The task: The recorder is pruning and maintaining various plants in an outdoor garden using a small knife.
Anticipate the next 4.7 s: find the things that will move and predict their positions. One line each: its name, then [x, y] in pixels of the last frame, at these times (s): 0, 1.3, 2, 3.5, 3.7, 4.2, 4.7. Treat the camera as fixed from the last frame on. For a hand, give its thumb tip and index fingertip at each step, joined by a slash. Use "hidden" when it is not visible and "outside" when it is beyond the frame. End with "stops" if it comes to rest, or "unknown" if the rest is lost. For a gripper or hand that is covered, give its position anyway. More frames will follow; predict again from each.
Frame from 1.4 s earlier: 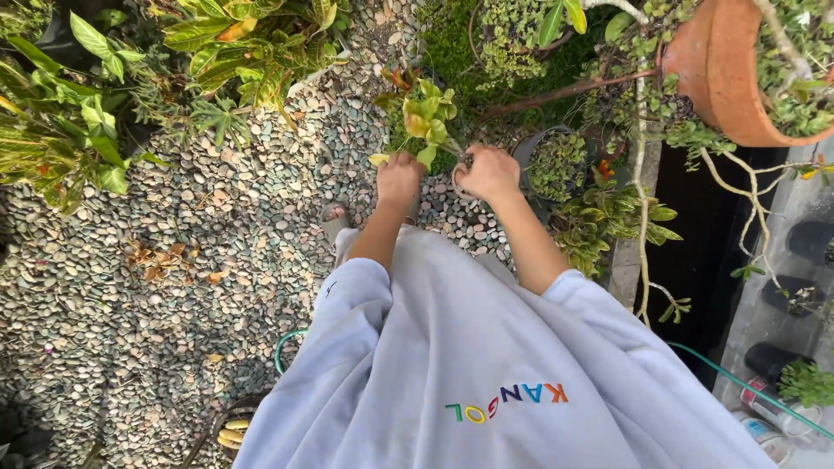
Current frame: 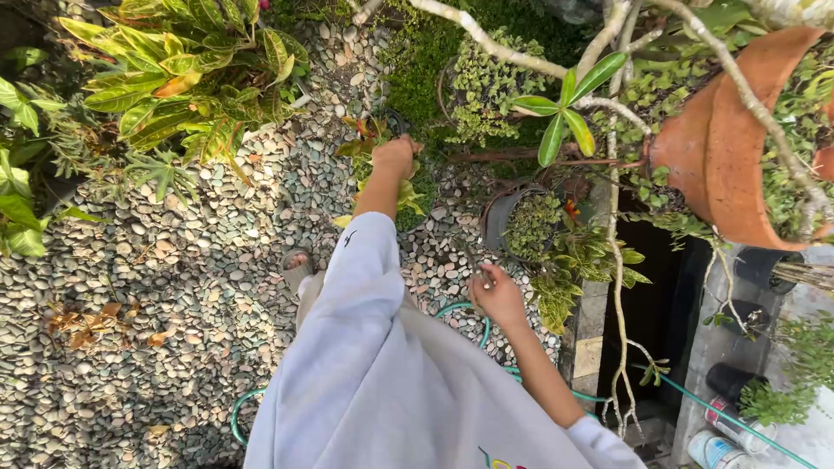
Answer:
beige-handled scissors: [480, 271] [424, 200] [433, 216] [407, 246] [407, 241] [414, 268] [450, 316]
small yellow leaf: [344, 221] [344, 221] [376, 210] [368, 218] [370, 220] [360, 238] [457, 281]
left hand: [414, 156]/[410, 149] [290, 281]/[265, 284] [375, 220]/[373, 217] [362, 223]/[360, 222] [362, 227]/[361, 224] [357, 249]/[356, 246] [394, 278]/[375, 260]
right hand: [473, 281]/[482, 266] [422, 210]/[431, 190] [432, 229]/[443, 214] [404, 227]/[402, 237] [406, 222]/[401, 235] [406, 259]/[408, 257] [445, 310]/[455, 301]

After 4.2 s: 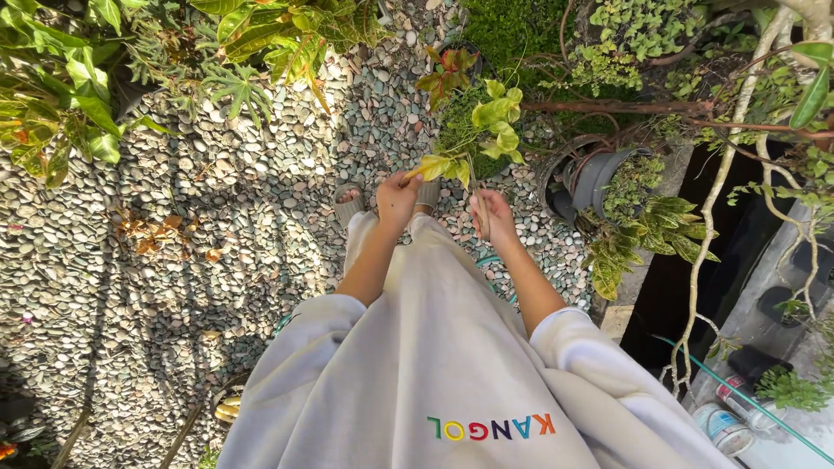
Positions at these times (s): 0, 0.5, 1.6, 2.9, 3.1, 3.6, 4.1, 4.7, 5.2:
beige-handled scissors: [480, 206] [509, 260] [467, 198] [538, 369] [500, 372] [476, 382] hidden hidden hidden
small yellow leaf: [427, 167] [522, 225] hidden hidden hidden hidden hidden hidden hidden
small pale yellow-green leaf: [447, 171] [447, 171] [430, 179] [479, 281] [479, 281] [479, 281] [479, 281] hidden hidden
left hand: [421, 179]/[419, 176] [451, 214]/[432, 193] [424, 190]/[421, 194] [448, 295]/[445, 280] [430, 330]/[419, 304] [480, 351]/[471, 349] [531, 388]/[514, 365] [551, 300]/[536, 293] [533, 299]/[514, 289]
right hand: [474, 195]/[473, 193] [505, 252]/[515, 245] [453, 185]/[460, 195] [528, 365]/[543, 374] [493, 366]/[497, 359] [470, 381]/[473, 375] [500, 403]/[500, 393] [551, 365]/[543, 356] [594, 353]/[587, 349]

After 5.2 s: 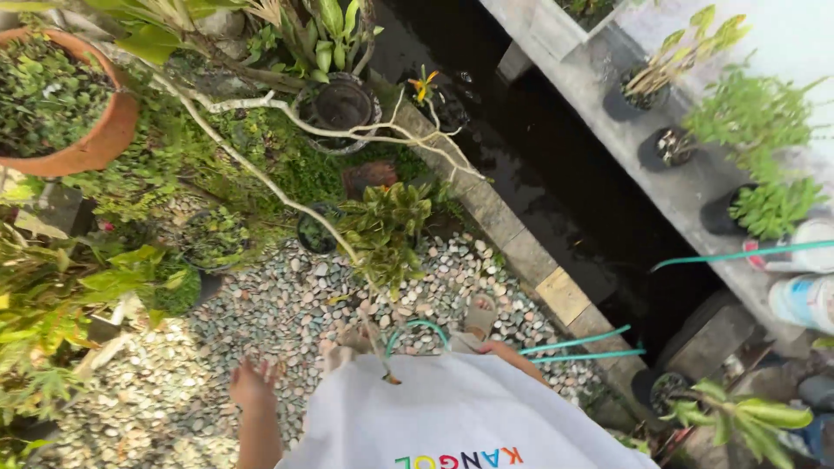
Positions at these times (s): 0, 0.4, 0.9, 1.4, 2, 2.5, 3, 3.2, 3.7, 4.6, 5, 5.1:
beige-handled scissors: hidden [593, 329] [648, 227] [746, 50] outside outside outside outside [498, 1] outside [415, 10] [413, 7]
green leaf with pale withered tip: hidden hidden hidden hidden hidden hidden hidden hidden outside [370, 47] [373, 60] [378, 62]
left hand: [246, 358]/[237, 363] [303, 341]/[263, 368] [478, 184]/[436, 182] outside outside unknown
right hand: [478, 349]/[474, 350] [588, 328]/[592, 330] [643, 220]/[639, 219] [742, 38]/[731, 42] outside unknown

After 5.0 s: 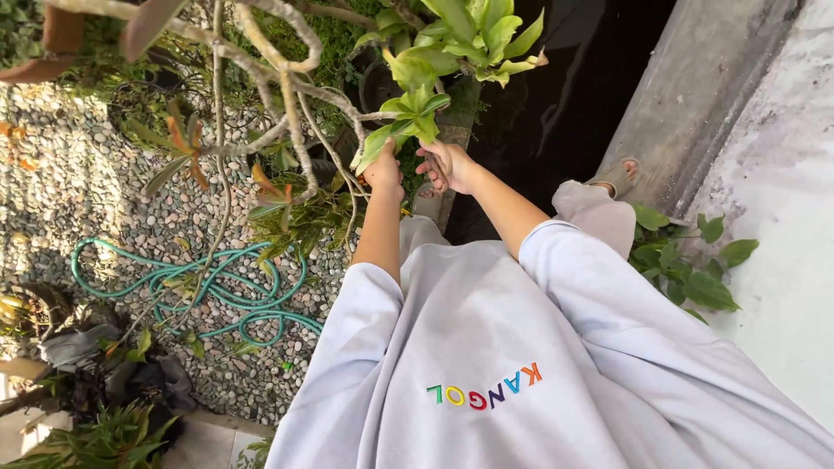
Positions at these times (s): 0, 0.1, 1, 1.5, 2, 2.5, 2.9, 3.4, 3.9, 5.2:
beige-handled scissors: [434, 162] [435, 159] [487, 188] [579, 161] [524, 136] [493, 141] [499, 175] [469, 215] [556, 132] [449, 28]
green leaf with pale withered tip: [371, 147] [373, 153] [181, 292] stops
light green leaf with dry tip: [523, 65] [523, 65] [523, 65] [517, 106] [481, 147] [474, 163] [466, 191] [185, 342] [202, 230] [202, 230]
left hand: [390, 139]/[393, 148] [390, 141]/[394, 148] [453, 177]/[461, 165] [520, 112]/[522, 117] [478, 164]/[481, 169] [471, 180]/[472, 185] [459, 209]/[460, 212] [208, 383]/[216, 367] [426, 53]/[430, 34] [442, 21]/outside
right hand: [425, 141]/[419, 155] [422, 141]/[419, 155] [474, 186]/[474, 184] [568, 154]/[561, 159] [509, 131]/[511, 135] [482, 140]/[498, 152] [486, 168]/[494, 179] [469, 223]/[465, 214] [549, 131]/[536, 119] outside/[434, 19]

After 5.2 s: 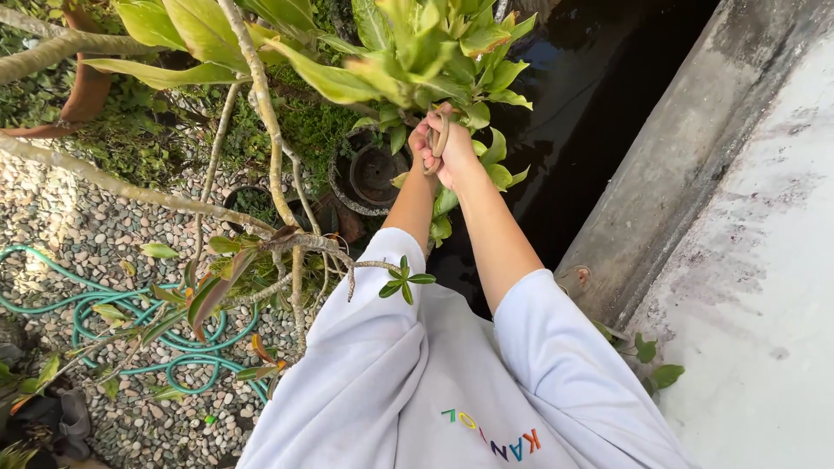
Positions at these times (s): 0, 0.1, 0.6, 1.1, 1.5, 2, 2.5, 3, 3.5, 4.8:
beige-handled scissors: [437, 137] [443, 138] [478, 207] [403, 180] [388, 174] [385, 165] [388, 201] [393, 300] [507, 260] [463, 119]
broad green leaf with blemished tip: hidden hidden [301, 78] [308, 137] [321, 165] [334, 176] [284, 239] outside hidden hidden
long green leaf with orange-brown tip: [482, 42] [482, 42] [482, 42] [482, 42] hidden hidden hidden hidden hidden [458, 159]
left hand: [431, 124]/[445, 108] [441, 118]/[450, 111] [373, 108]/[349, 98] [334, 127]/[334, 135] [335, 159]/[343, 167] [338, 173]/[339, 182] [325, 219]/[327, 206] [45, 375]/[83, 347] [429, 80]/[465, 100] [451, 159]/[448, 164]
right hand: [432, 113]/[425, 127] [438, 121]/[428, 138] [487, 197]/[462, 196] [399, 173]/[389, 182] [373, 167]/[374, 179] [369, 156]/[375, 171] [377, 207]/[378, 199] [390, 310]/[386, 290] [499, 262]/[499, 240] [472, 125]/[474, 123]

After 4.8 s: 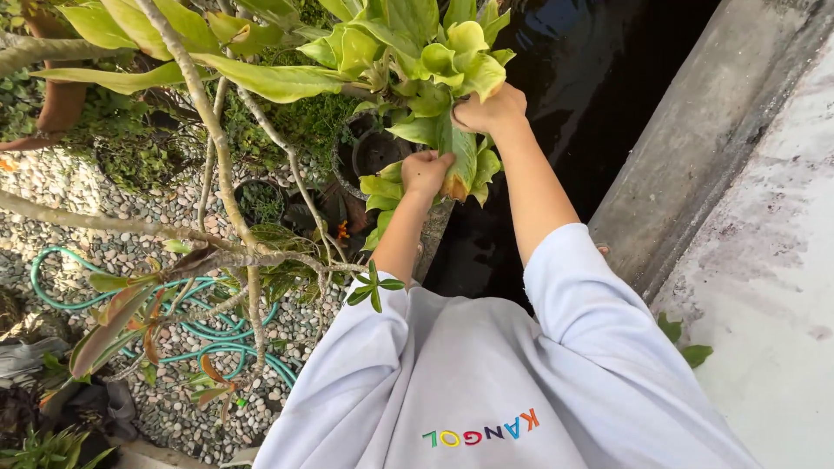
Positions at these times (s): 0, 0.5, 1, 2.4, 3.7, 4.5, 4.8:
beige-handled scissors: [461, 115] [458, 116] [466, 120] [458, 165] [432, 163] [430, 180] [487, 195]
long green leaf with orange-brown tip: [457, 159] [470, 165] [473, 166] [397, 194] [382, 181] [393, 195] [407, 213]
left hand: [453, 157]/[450, 162] [463, 159]/[454, 167] [466, 160]/[454, 164] [388, 181]/[386, 187] [370, 192]/[363, 184] [380, 201]/[379, 201] [395, 236]/[399, 223]
right hand: [472, 121]/[474, 118] [464, 114]/[466, 103] [472, 121]/[473, 107] [458, 172]/[459, 157] [419, 159]/[439, 181] [421, 164]/[417, 171] [481, 202]/[477, 179]

